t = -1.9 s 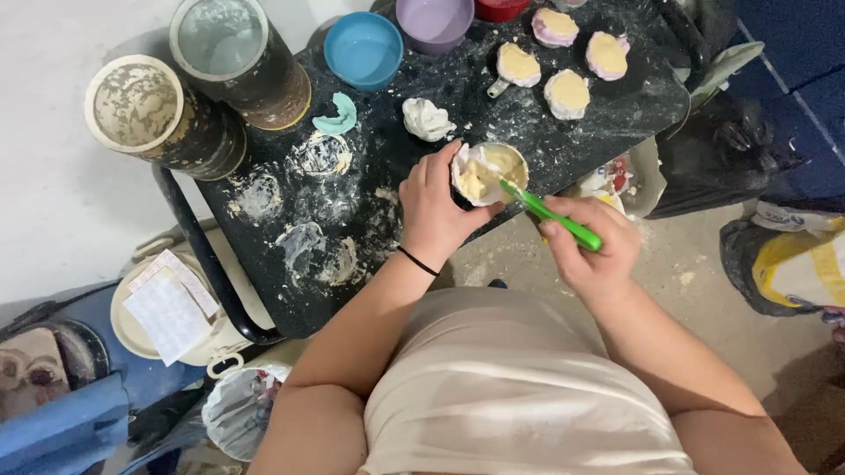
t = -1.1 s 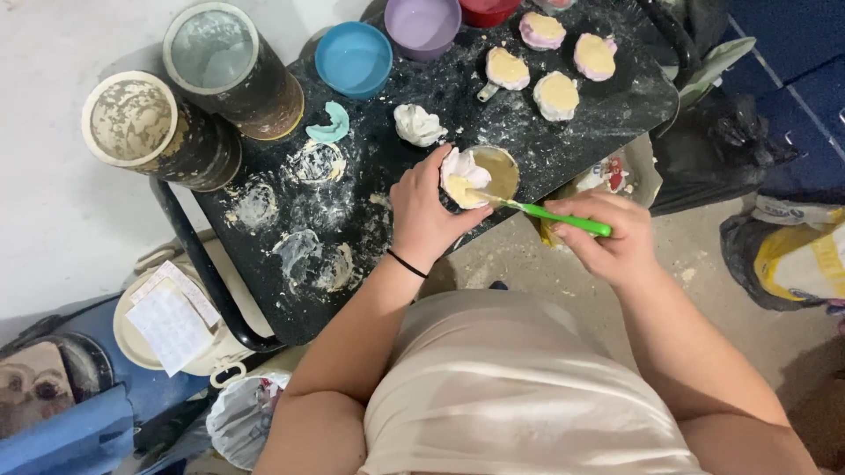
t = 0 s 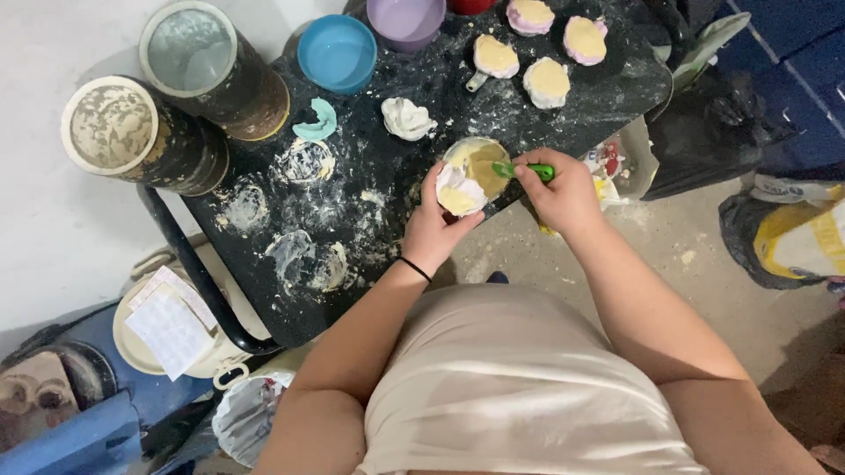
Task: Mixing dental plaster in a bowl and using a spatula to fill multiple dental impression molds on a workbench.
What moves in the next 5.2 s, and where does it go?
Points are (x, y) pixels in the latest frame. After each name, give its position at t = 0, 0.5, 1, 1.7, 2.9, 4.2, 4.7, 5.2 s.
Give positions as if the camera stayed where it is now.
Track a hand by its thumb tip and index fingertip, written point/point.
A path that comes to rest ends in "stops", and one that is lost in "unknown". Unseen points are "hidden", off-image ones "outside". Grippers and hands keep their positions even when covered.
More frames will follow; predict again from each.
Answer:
green-handled spatula: (507, 170) (510, 170) (509, 171) (508, 170) (508, 172) (535, 166) (512, 199) (508, 206)
dental impression mold in tray: (459, 190) (461, 191) (460, 189) (460, 185) (458, 184) (443, 180) (474, 179) (472, 186)
left hand: (483, 213)/(439, 164) (483, 212)/(437, 161) (481, 211)/(436, 161) (481, 208)/(436, 159) (479, 209)/(434, 162) (470, 210)/(414, 150) (501, 202)/(445, 149) (502, 210)/(445, 149)
right hand: (520, 168)/(520, 164) (522, 169)/(522, 162) (523, 172)/(523, 166) (523, 166)/(522, 161) (523, 174)/(521, 169) (576, 166)/(562, 161) (523, 209)/(522, 202) (518, 213)/(517, 209)

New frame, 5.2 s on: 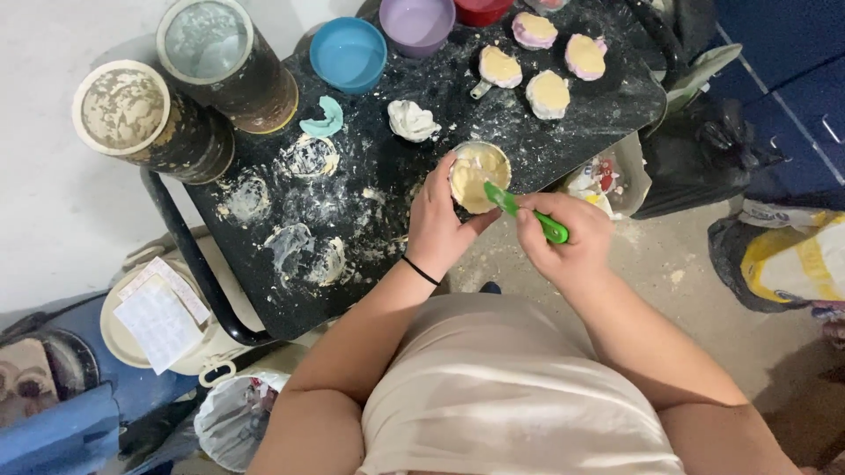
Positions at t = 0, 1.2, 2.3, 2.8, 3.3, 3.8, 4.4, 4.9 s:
green-handled spatula: (508, 203) (525, 183) (541, 200) (506, 177) stops
left hand: (502, 210)/(449, 148) (498, 222)/(455, 153) (488, 209)/(444, 146) (484, 210)/(443, 158) stops
right hand: (518, 210)/(517, 207) (535, 184)/(535, 178) (559, 211)/(562, 201) (518, 180)/(516, 173) stops

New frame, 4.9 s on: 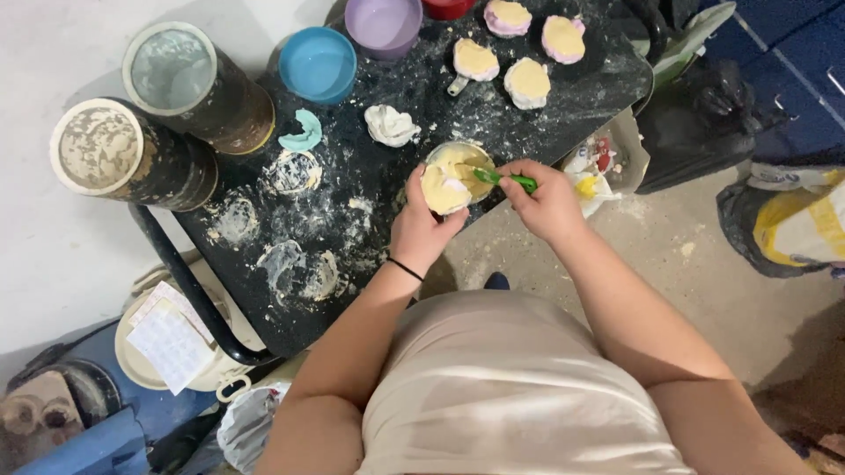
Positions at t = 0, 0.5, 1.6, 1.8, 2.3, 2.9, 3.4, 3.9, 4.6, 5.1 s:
green-handled spatula: (488, 175) (489, 175) (489, 176) (489, 175) (489, 177) (495, 130) (507, 154) (513, 149) (492, 193) (512, 185)
dental impression mold in tray: (445, 189) (445, 188) (449, 188) (447, 187) (443, 187) (444, 165) (435, 158) (420, 158) (417, 180) (436, 177)
left hand: (466, 211)/(420, 168) (466, 209)/(419, 167) (469, 210)/(424, 167) (469, 209)/(422, 167) (465, 211)/(422, 166) (450, 199)/(452, 132) (447, 195)/(439, 123) (443, 189)/(409, 124) (434, 200)/(402, 160) (457, 204)/(414, 144)
right hand: (505, 177)/(503, 170) (504, 174)/(504, 168) (504, 176)/(505, 170) (505, 173)/(504, 168) (503, 179)/(504, 173) (513, 121)/(512, 112) (524, 146)/(522, 135) (534, 149)/(530, 136) (520, 186)/(510, 185) (525, 202)/(534, 184)

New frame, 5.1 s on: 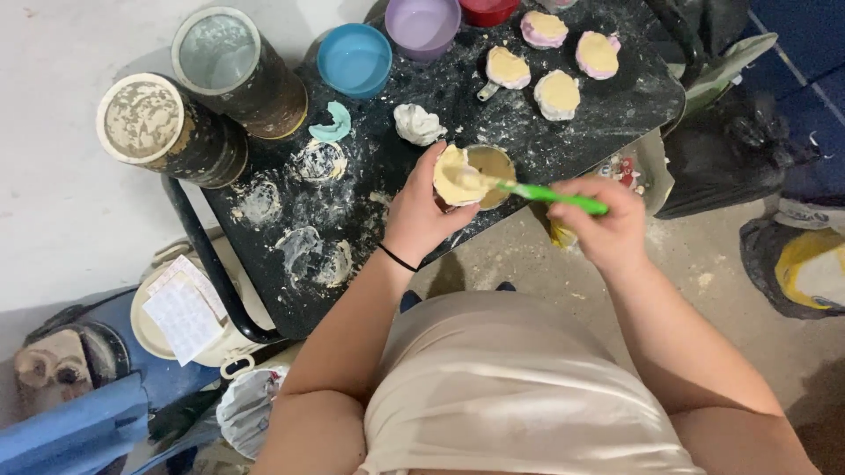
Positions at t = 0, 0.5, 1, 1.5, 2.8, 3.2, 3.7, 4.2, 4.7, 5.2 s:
green-handled spatula: (533, 193) (529, 197) (534, 191) (514, 177) (524, 201) (521, 200) (540, 197) (549, 191) (534, 194) (511, 189)
right hand: (544, 210)/(556, 193) (546, 216)/(553, 205) (553, 204)/(560, 192) (514, 181)/(517, 171) (535, 226)/(541, 208) (536, 218)/(540, 203) (562, 214)/(568, 204) (587, 205)/(582, 196) (563, 215)/(565, 201) (528, 203)/(531, 192)

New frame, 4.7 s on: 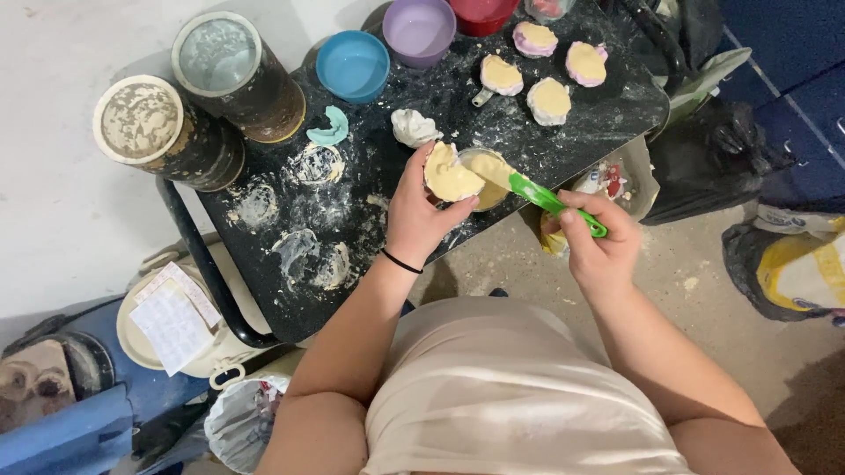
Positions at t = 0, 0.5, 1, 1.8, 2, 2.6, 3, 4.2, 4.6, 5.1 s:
green-handled spatula: (532, 191) (511, 186) (528, 161) (509, 204) (526, 193) (495, 203) (504, 208) (507, 203) (514, 189) (505, 200)
dental impression mold in tray: (452, 173) (457, 178) (433, 169) (436, 180) (428, 174) (441, 184) (434, 186) (429, 184) (429, 183) (438, 185)
left hand: (477, 196)/(428, 142) (484, 201)/(437, 139) (457, 192)/(409, 138) (458, 200)/(419, 159) (451, 195)/(405, 151) (461, 200)/(425, 163) (454, 204)/(422, 164) (451, 208)/(414, 162) (453, 207)/(409, 158) (456, 203)/(423, 165)
right hand: (561, 211)/(562, 198) (527, 199)/(530, 188) (555, 169)/(551, 158) (538, 202)/(531, 200) (555, 194)/(547, 190) (513, 210)/(512, 197) (534, 208)/(524, 209) (536, 204)/(525, 203) (525, 198)/(532, 184) (527, 198)/(526, 191)

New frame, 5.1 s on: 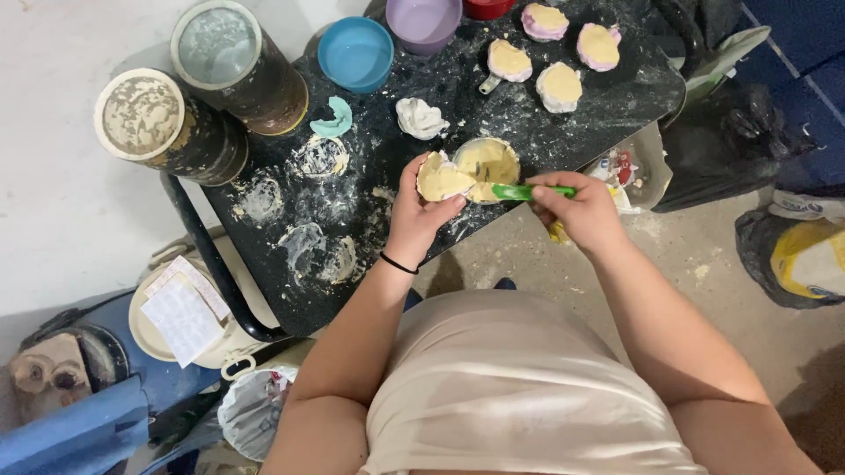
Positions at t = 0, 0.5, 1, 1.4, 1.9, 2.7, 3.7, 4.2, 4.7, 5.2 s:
green-handled spatula: (512, 193) (543, 177) (518, 194) (528, 180) (533, 177) (530, 179) (539, 177) (524, 179) stops
dental impression mold in tray: (444, 178) (451, 179) (469, 180) (473, 183) (475, 187) (477, 187) (442, 136) (462, 76) (453, 82) (449, 78)
left hand: (462, 197)/(428, 158) (471, 204)/(425, 148) (492, 204)/(445, 150) (491, 212)/(449, 153) (493, 216)/(454, 153) (494, 218)/(457, 153) (461, 164)/(423, 109) (476, 102)/(442, 56) (459, 110)/(424, 63) (411, 155)/(389, 129)
right hand: (535, 190)/(534, 183) (575, 179)/(570, 173) (529, 210)/(531, 196) (550, 192)/(550, 186) (557, 185)/(556, 179) (551, 190)/(552, 183) (575, 174)/(561, 171) (552, 179)/(540, 179) (546, 185)/(541, 178) (541, 172)/(534, 159)

